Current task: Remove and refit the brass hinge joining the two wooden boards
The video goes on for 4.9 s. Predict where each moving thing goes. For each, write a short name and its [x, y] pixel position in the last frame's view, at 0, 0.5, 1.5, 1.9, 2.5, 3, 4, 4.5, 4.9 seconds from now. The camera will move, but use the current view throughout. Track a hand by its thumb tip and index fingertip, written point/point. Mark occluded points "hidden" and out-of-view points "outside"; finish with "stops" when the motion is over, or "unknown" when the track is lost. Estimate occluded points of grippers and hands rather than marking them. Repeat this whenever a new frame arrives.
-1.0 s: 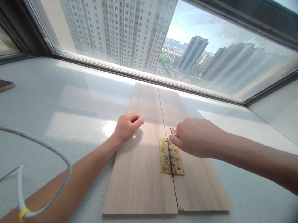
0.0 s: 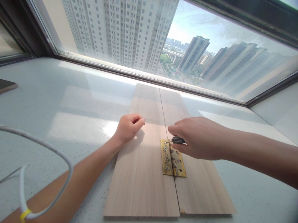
right hand: [174, 142]/[184, 143] [176, 141]/[186, 144] [168, 134]/[186, 141] [176, 143]/[186, 145] [178, 142]/[184, 143] [177, 141]/[183, 147] [177, 138]/[176, 139] [178, 142]/[179, 138] [176, 140]/[180, 137]

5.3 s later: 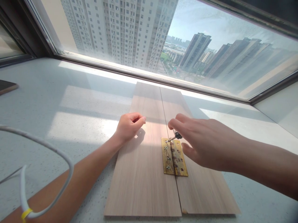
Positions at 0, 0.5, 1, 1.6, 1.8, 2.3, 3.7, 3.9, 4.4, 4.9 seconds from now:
small black-handled screwdriver: [176, 136] [145, 153] [145, 153] [145, 153] [145, 153] [145, 153] [177, 133] [174, 135] [174, 137] [175, 139]
metal screw: [166, 142] [165, 142] [173, 136] [181, 131] [185, 131] [182, 128] hidden hidden hidden hidden
right hand: [178, 139]/[178, 135] [168, 143]/[172, 144] [168, 139]/[178, 147] [184, 130]/[187, 135] [185, 127]/[186, 131] [173, 136]/[173, 130] [181, 126]/[179, 121] [179, 128]/[177, 123] [176, 131]/[177, 128] [180, 126]/[172, 130]

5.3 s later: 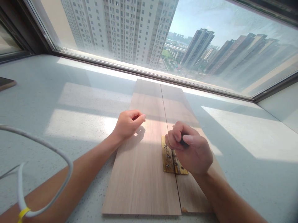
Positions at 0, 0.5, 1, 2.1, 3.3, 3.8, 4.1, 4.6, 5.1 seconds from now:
small black-handled screwdriver: [183, 141] [181, 135] [172, 143] [170, 145] [168, 145] [170, 142] [173, 143] [167, 146] [169, 144]
right hand: [178, 133]/[182, 141] [173, 129]/[193, 142] [173, 138]/[195, 144] [179, 142]/[190, 146] [181, 143]/[188, 148] [175, 139]/[181, 142] [176, 143]/[179, 147] [179, 145]/[187, 149] [174, 137]/[184, 144]

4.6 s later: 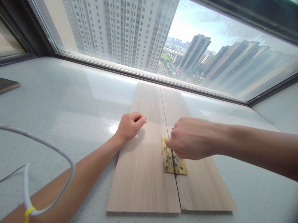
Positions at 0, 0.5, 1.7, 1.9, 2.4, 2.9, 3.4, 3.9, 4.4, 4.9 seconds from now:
small black-handled screwdriver: [168, 147] [169, 145] [174, 141] [173, 141] [174, 144] [171, 143] [175, 143] [173, 142] [175, 142] [175, 139]
right hand: [179, 146]/[186, 150] [174, 139]/[183, 145] [169, 143]/[185, 145] [166, 134]/[189, 144] [174, 147]/[187, 146] [170, 135]/[187, 142] [173, 145]/[186, 144] [170, 137]/[189, 140] [175, 145]/[187, 143] [168, 126]/[173, 138]

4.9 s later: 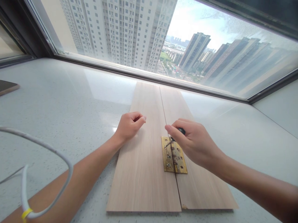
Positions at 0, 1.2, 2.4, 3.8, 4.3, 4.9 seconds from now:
small black-handled screwdriver: [175, 138] [181, 138] [182, 141] [181, 143] [179, 137] [178, 139]
metal screw: [165, 147] [176, 148] hidden hidden [175, 149] [175, 149]
left hand: [145, 118]/[144, 125] [181, 137]/[177, 139] [188, 147]/[186, 150] [191, 151]/[184, 148] [189, 147]/[178, 145] [181, 142]/[178, 143]
right hand: [167, 125]/[173, 136] [241, 132]/[227, 135] [228, 135]/[220, 138] [221, 137]/[216, 140] stops

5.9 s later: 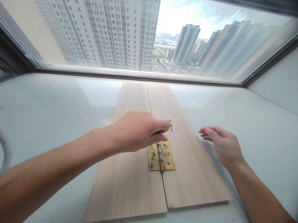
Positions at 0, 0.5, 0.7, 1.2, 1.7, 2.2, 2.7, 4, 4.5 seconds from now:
left hand: [164, 137]/[157, 136] [163, 141]/[152, 140] [168, 139]/[148, 136] [162, 132]/[154, 132] [166, 135]/[153, 140] [166, 130]/[166, 130] [161, 133]/[157, 134] [157, 132]/[160, 134] [161, 133]/[157, 134]

